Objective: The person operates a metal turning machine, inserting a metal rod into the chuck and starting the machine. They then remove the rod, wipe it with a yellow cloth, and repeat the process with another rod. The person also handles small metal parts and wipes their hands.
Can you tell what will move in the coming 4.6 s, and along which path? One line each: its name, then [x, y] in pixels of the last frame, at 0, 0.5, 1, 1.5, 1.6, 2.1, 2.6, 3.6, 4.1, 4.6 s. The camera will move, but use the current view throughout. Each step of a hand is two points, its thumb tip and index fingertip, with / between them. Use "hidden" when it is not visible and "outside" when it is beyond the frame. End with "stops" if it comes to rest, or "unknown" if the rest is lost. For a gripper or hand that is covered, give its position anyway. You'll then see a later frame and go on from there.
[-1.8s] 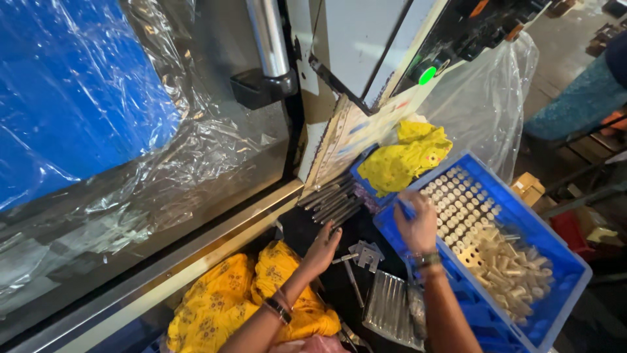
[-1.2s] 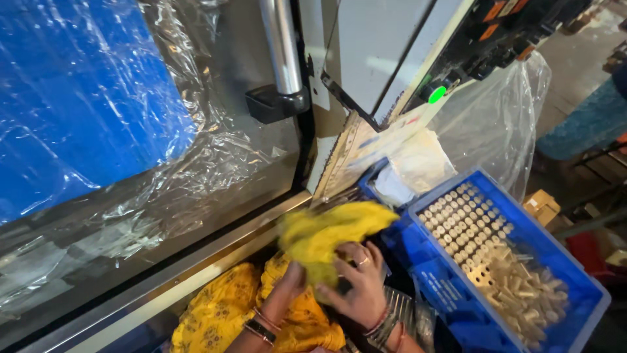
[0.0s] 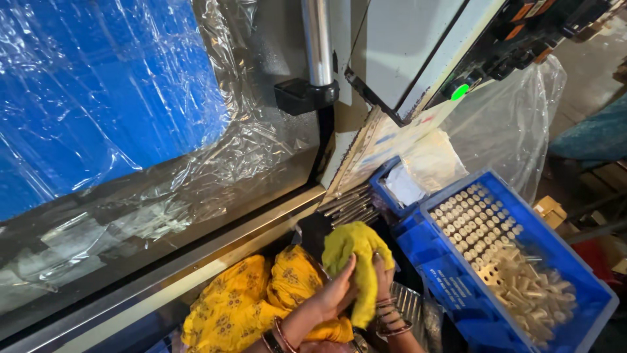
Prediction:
yellow wiping cloth: [359, 259] [351, 244] [365, 248] [385, 245] [384, 240] [371, 253] [354, 251] [354, 265] [362, 264] [343, 265]
left hand: [350, 258]/[370, 262] [360, 263]/[362, 249] [360, 265]/[365, 274] [339, 254]/[353, 257] [325, 238]/[355, 243] [377, 282]/[371, 269] [349, 285]/[364, 251] [367, 269]/[370, 255] [352, 271]/[356, 267] [333, 252]/[345, 241]
right hand: [372, 255]/[368, 242] [366, 262]/[352, 250] [353, 260]/[354, 254] [374, 254]/[375, 242] [368, 271]/[375, 246] [377, 249]/[374, 243] [356, 271]/[359, 248] [357, 260]/[353, 245] [344, 270]/[354, 259] [351, 264]/[368, 230]

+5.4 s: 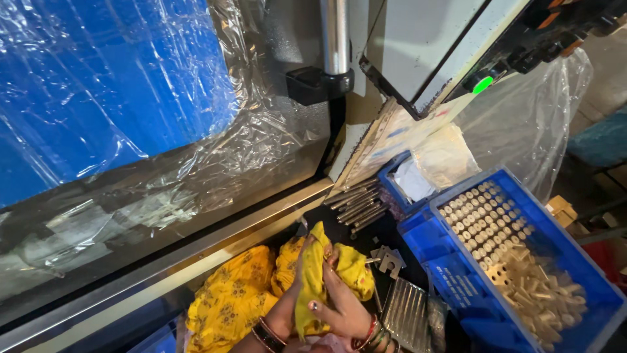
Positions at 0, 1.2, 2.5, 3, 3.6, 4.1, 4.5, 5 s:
yellow wiping cloth: [325, 275] [329, 277] [351, 280] [344, 252] [309, 262] [337, 252] [358, 258] [450, 206]
left hand: [314, 256]/[331, 260] [321, 239]/[350, 242] [343, 246]/[362, 257] [348, 250]/[349, 240] [309, 253]/[322, 247] [330, 243]/[348, 240] [317, 241]/[365, 254] [285, 232]/[342, 234]
right hand: [315, 305]/[320, 263] [378, 276]/[358, 268] [351, 260]/[354, 236] [339, 285]/[341, 254] [316, 289]/[310, 262] [325, 281]/[342, 240] [360, 251]/[365, 240] [453, 192]/[488, 179]

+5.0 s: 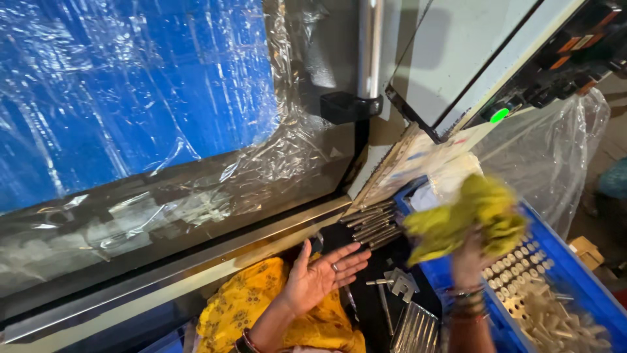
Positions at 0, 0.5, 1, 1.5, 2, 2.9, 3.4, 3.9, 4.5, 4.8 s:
yellow wiping cloth: [468, 221] [452, 187] stops
left hand: [307, 239]/[359, 245] [319, 244]/[353, 249] [332, 247]/[354, 241] [264, 104]/[252, 53] [257, 96]/[250, 41] [251, 83]/[233, 28] [252, 81]/[235, 25] [251, 81]/[234, 26] [247, 83]/[229, 30] [246, 86]/[228, 32]
right hand: [469, 213]/[504, 203] [380, 294]/[377, 285] [385, 309]/[374, 277] [355, 68]/outside [363, 51]/outside [373, 47]/outside [377, 69]/[366, 0] [379, 71]/outside [370, 71]/[350, 28] [369, 73]/[348, 35]

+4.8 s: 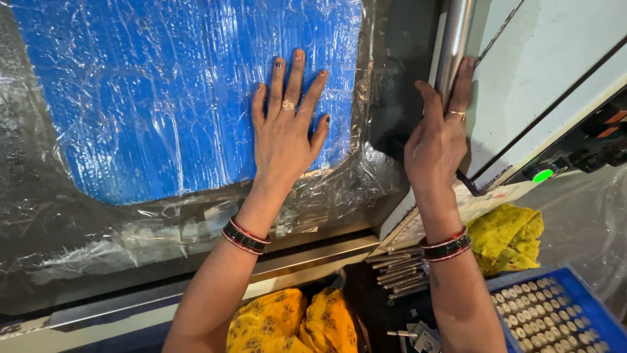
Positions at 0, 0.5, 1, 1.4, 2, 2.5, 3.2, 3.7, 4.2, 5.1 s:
left hand: [324, 116]/[322, 73] [321, 116]/[316, 70] [262, 78]/[230, 22] [264, 79]/[231, 21] [262, 82]/[237, 27] [265, 93]/[274, 50] [263, 89]/[267, 59] [264, 90]/[254, 89] [264, 89]/[251, 105] [438, 183]/[430, 158]
right hand: [434, 120]/[422, 87] [431, 117]/[414, 102] [428, 123]/[415, 110] [317, 103]/[328, 60] [301, 105]/[303, 67] [298, 105]/[301, 62] [303, 104]/[310, 76] [307, 106]/[317, 100] [309, 99]/[322, 114] [446, 101]/[452, 51]

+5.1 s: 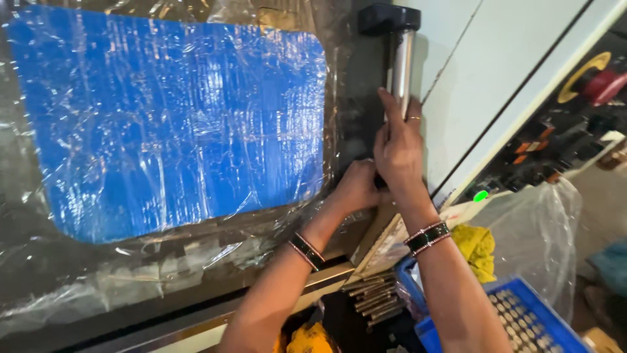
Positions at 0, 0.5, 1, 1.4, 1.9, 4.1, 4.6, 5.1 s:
sliding machine door with blue panel and steel handle: [186, 127] [199, 119] [53, 129] outside outside stops
metal rod with cross pin: hidden hidden hidden hidden hidden [334, 262] [170, 173] [163, 167]
left hand: [396, 194]/[386, 175] [392, 188]/[385, 169] [252, 207]/[248, 189] outside/[3, 218] [187, 233]/[175, 228] [337, 277]/[339, 272] [195, 172]/[182, 170] [185, 161]/[170, 163]
right hand: [388, 126]/[383, 88] [388, 126]/[382, 104] [387, 241]/[386, 222] [473, 193]/[470, 192] [486, 187]/[479, 189] [436, 231]/[432, 214] [465, 198]/[456, 188] [471, 187]/[461, 181]

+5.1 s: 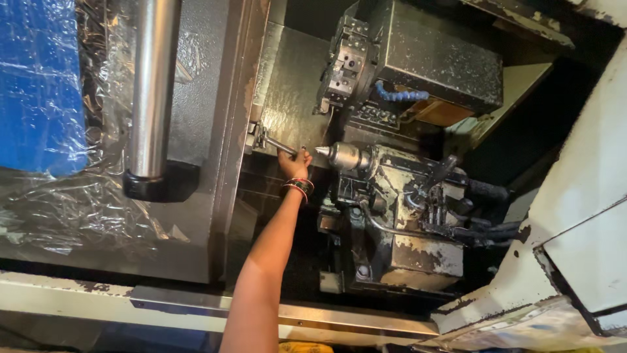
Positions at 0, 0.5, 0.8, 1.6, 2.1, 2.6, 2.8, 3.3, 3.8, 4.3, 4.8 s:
metal rod with cross pin: [284, 148] [283, 149] [284, 148] [289, 145] [284, 135] stops
left hand: [303, 149]/[291, 146] [303, 149]/[291, 147] [304, 149]/[293, 147] [306, 138]/[302, 136] [303, 132]/[301, 129] stops

